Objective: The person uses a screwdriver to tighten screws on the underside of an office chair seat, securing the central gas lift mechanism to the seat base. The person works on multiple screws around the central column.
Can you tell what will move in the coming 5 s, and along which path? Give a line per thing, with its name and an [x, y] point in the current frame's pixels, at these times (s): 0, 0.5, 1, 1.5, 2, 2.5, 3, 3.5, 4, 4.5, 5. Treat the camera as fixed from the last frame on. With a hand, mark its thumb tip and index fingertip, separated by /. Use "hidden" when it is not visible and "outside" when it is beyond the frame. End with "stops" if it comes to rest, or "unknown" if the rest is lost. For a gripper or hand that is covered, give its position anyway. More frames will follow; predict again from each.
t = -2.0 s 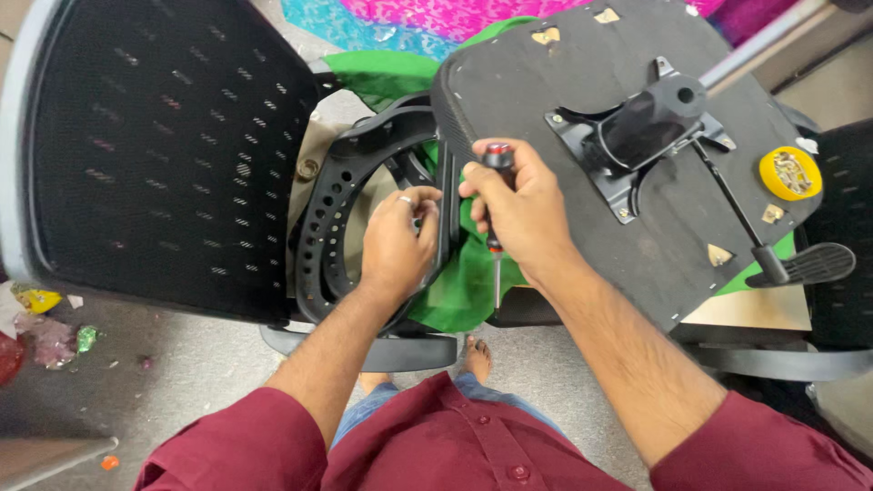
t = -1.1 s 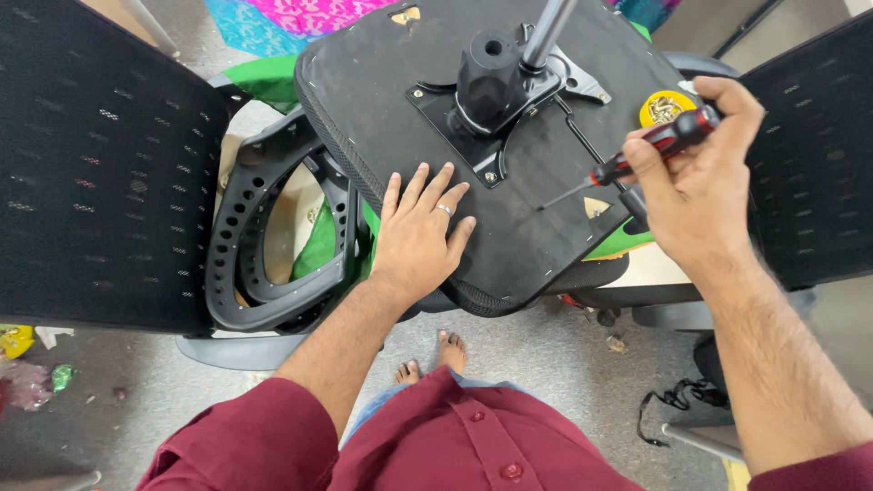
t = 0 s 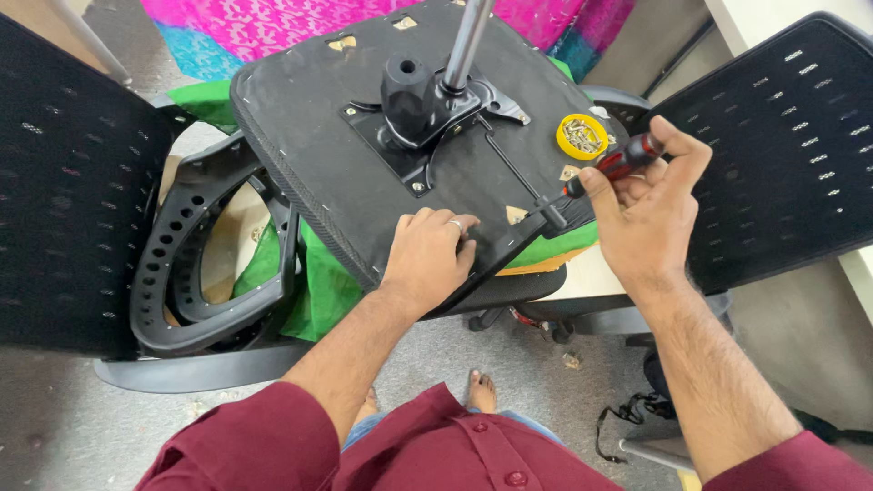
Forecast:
red and black screwdriver: [587, 181] [570, 179] [564, 180] [562, 182] [558, 178] [556, 178] [546, 178] [561, 154] [481, 144] [451, 132] [454, 134]
left hand: [468, 245]/[473, 227] [506, 234]/[506, 223] [502, 233]/[505, 224] [504, 236]/[504, 227] [503, 233]/[504, 225] [502, 235]/[504, 224] [502, 234]/[503, 223] [487, 221]/[486, 202] [422, 201]/[413, 190] stops
right hand: [593, 175]/[659, 130] [568, 178]/[620, 128] [568, 156]/[591, 136] [569, 156]/[598, 140] [557, 162]/[584, 141] [557, 160]/[581, 137] [543, 172]/[560, 138] [559, 149]/[589, 92] [481, 142]/[509, 86] [450, 129]/[473, 76] [444, 120]/[489, 90]

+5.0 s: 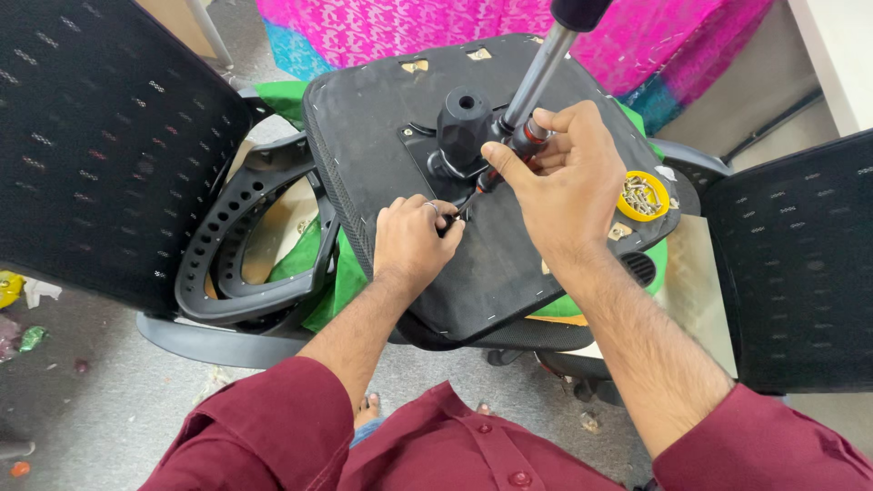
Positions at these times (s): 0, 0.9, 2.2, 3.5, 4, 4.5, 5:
red and black screwdriver: [499, 166] [503, 167] [489, 172] [490, 158] [485, 157] stops
right hand: [492, 151]/[543, 130] [507, 135]/[531, 125] [505, 150]/[528, 132] [501, 142]/[512, 102] [499, 141]/[506, 96] [497, 134]/[503, 93] [486, 132]/[502, 88]

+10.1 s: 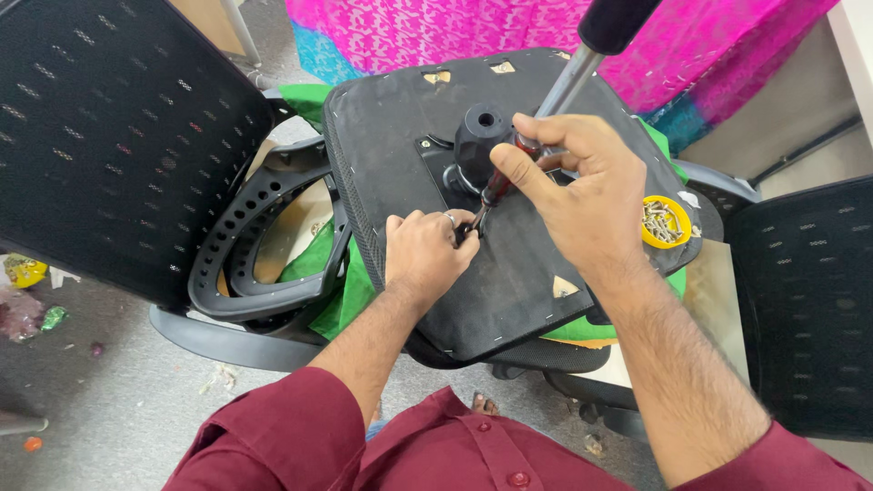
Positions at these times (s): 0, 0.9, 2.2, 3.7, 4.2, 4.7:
left hand: [474, 236]/[469, 227] [473, 235]/[468, 231] [476, 237]/[467, 233] [490, 217]/[477, 213] [496, 209]/[487, 203] [515, 201]/[499, 175]
right hand: [502, 153]/[519, 121] [507, 149]/[523, 113] [522, 147]/[530, 115] [518, 152]/[535, 124] [523, 148]/[543, 123] [524, 155]/[534, 126]

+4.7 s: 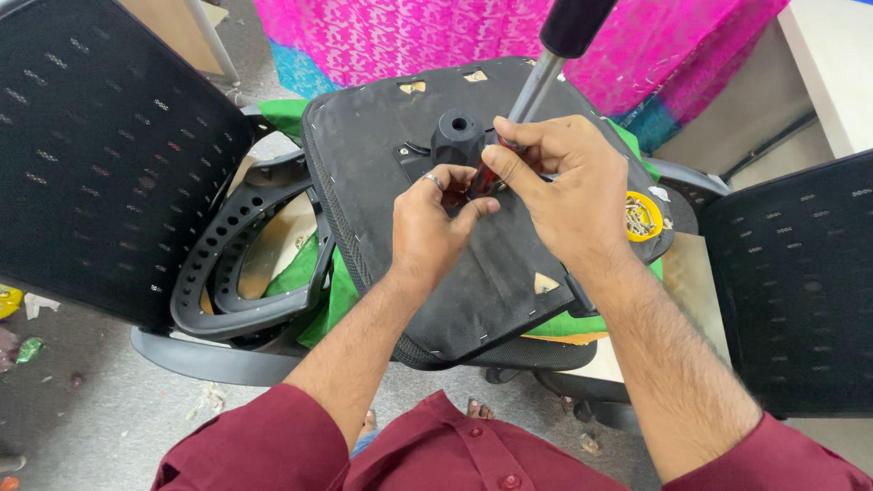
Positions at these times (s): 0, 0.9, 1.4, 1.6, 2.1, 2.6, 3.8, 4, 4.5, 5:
left hand: [493, 202]/[477, 178] [502, 195]/[473, 174] [490, 195]/[465, 176] [493, 193]/[481, 167] [495, 200]/[483, 170] [502, 199]/[492, 163] [501, 207]/[486, 160] [497, 204]/[476, 171] [500, 204]/[480, 178] [501, 207]/[479, 178]
right hand: [497, 157]/[505, 128] [494, 153]/[503, 127] [487, 160]/[498, 123] [485, 162]/[499, 127] [490, 161]/[502, 123] [511, 151]/[512, 123] [508, 140]/[525, 124] [506, 150]/[519, 124] [504, 152]/[515, 124] [506, 155]/[523, 122]

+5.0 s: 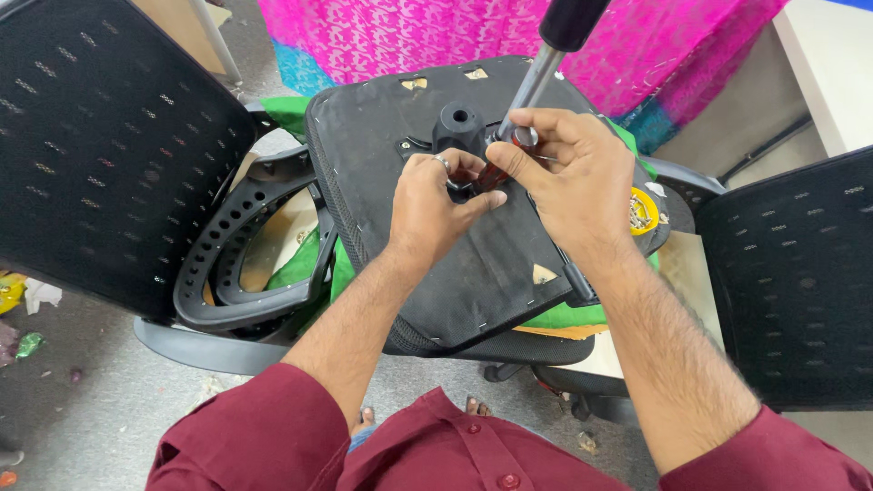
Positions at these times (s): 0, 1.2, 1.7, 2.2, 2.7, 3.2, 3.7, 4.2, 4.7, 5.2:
right hand: [501, 151]/[517, 118] [500, 150]/[512, 113] [505, 143]/[510, 109] [504, 147]/[507, 103] [501, 149]/[521, 102] [500, 143]/[514, 107] [503, 151]/[511, 112] [507, 144]/[515, 102] [508, 140]/[527, 105] [509, 139]/[524, 112]

